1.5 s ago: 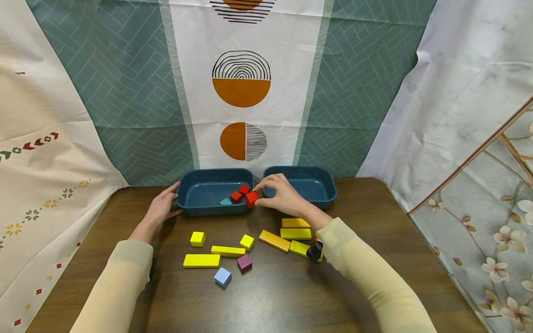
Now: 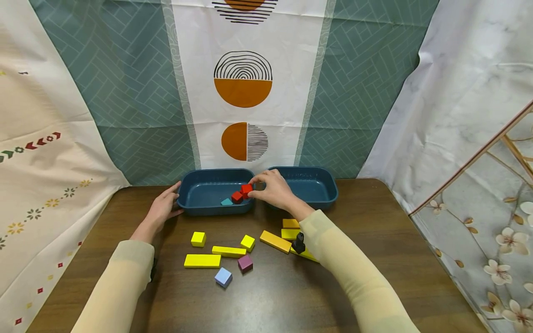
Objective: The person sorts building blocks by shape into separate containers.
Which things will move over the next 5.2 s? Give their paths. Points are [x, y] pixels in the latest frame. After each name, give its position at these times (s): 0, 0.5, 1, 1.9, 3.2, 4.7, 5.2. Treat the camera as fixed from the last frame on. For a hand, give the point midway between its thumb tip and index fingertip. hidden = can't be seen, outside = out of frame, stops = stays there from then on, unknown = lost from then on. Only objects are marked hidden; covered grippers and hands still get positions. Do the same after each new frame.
red cube: [247, 190] [245, 189] [244, 200] stops
right hand: [246, 190] [244, 189] [244, 185] [246, 195] [247, 222] [248, 237] [246, 241]

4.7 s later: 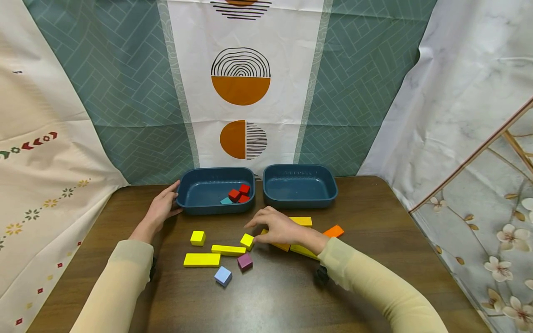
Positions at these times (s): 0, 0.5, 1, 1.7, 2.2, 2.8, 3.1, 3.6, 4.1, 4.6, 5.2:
yellow cube: [247, 241] [247, 241] [247, 241] [246, 241] [246, 239] [247, 233] [246, 225] [245, 215] [241, 204] [240, 196] [237, 190]
right hand: [247, 236] [245, 240] [245, 240] [245, 240] [246, 238] [247, 232] [247, 224] [246, 215] [243, 204] [241, 196] [238, 189]

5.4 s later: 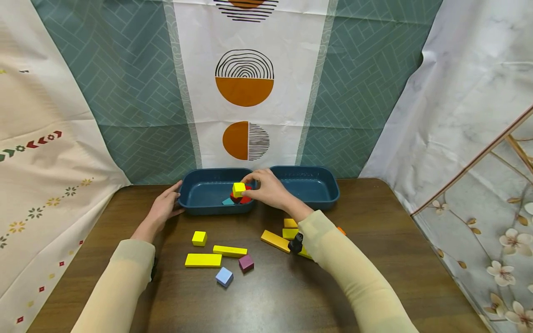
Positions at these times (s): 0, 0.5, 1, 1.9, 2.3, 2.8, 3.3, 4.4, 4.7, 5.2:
yellow cube: [239, 190] [238, 189] [239, 202] stops
right hand: [239, 189] [238, 189] [236, 187] [244, 189] [243, 195] [242, 204] [243, 217] [246, 250] [247, 256] [247, 260]

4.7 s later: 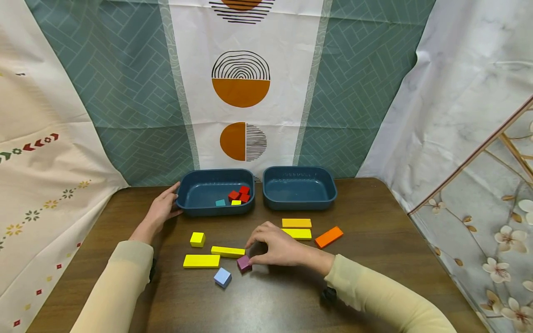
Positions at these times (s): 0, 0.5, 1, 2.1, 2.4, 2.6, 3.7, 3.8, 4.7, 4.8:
purple cube: [244, 264] [244, 264] [244, 263] [246, 263] [247, 261] [248, 257] [246, 237] [246, 234] [244, 210] [244, 208]
right hand: [245, 256] [245, 260] [245, 262] [246, 263] [248, 260] [249, 258] [248, 236] [248, 233] [245, 211] [245, 209]

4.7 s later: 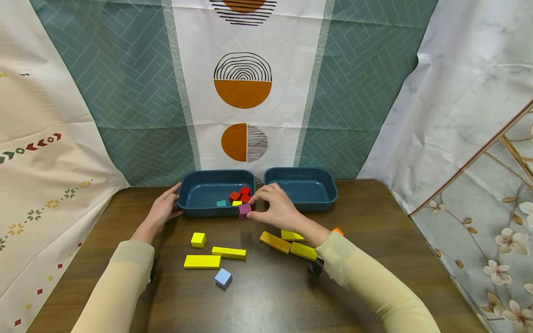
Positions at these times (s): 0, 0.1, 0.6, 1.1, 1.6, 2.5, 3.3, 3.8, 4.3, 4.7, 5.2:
purple cube: [245, 211] [245, 209] [241, 201] [238, 193] [235, 190] [231, 190] [226, 203] stops
right hand: [246, 212] [246, 210] [243, 202] [240, 194] [236, 190] [232, 190] [227, 190] [230, 190] [228, 190] [226, 198] [225, 212]

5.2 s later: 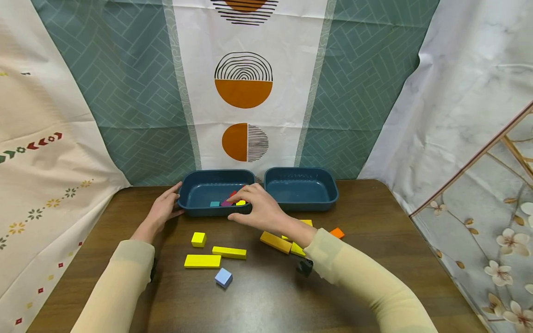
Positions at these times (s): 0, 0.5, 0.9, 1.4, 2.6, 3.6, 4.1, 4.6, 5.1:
light blue cube: [223, 277] [223, 277] [223, 277] [223, 277] [223, 277] [224, 281] [222, 281] [222, 275] [223, 263]
right hand: [226, 211] [225, 224] [225, 235] [224, 248] [221, 276] [223, 281] [222, 281] [222, 275] [224, 262]

